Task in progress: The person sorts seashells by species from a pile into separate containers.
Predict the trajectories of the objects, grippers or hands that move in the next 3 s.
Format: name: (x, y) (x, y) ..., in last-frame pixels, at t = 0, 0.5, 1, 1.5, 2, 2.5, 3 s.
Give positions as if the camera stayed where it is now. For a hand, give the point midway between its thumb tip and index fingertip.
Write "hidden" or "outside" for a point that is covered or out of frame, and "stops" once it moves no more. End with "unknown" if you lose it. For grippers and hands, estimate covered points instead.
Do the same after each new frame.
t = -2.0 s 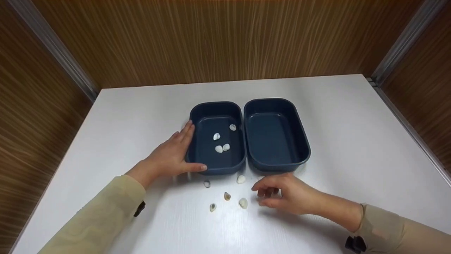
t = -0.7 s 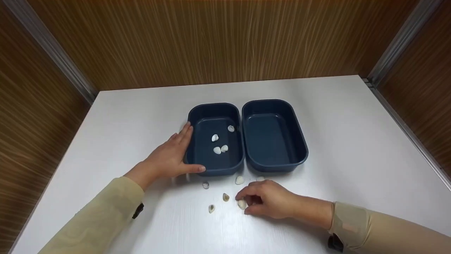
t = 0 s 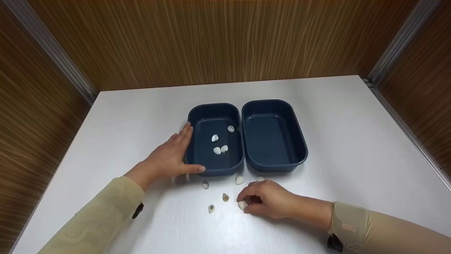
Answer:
white seashell: (242, 205) (244, 206) (245, 205) (246, 203) (248, 206) (243, 177) (229, 142)
right hand: (245, 204) (248, 206) (249, 205) (250, 202) (251, 204) (246, 177) (234, 144)

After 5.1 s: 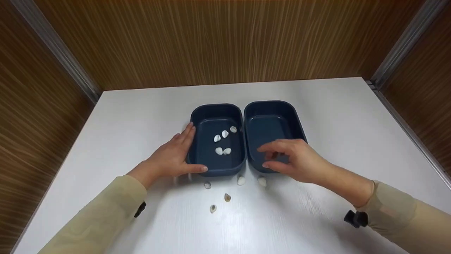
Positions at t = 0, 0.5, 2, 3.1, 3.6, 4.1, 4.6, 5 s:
white seashell: (262, 181) (262, 181) (262, 182) (265, 193) (265, 194) (267, 198) (267, 194) (260, 172)

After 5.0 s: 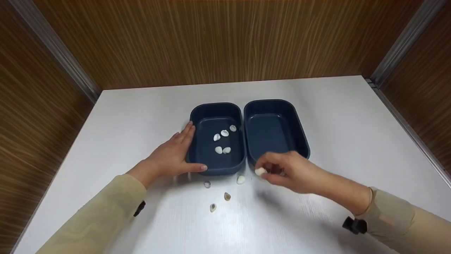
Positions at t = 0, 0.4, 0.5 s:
white seashell: (260, 171) (248, 148) (245, 145)
right hand: (264, 172) (252, 149) (250, 148)

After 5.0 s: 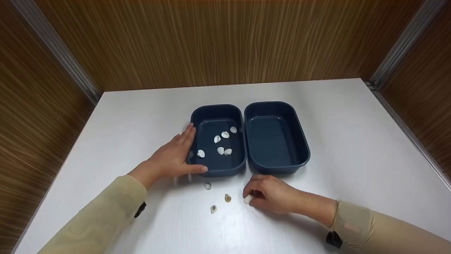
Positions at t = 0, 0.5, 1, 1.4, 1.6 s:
white seashell: (248, 200) (248, 195) (246, 188) (232, 170) (226, 157)
right hand: (252, 197) (251, 195) (250, 188) (236, 170) (231, 158)

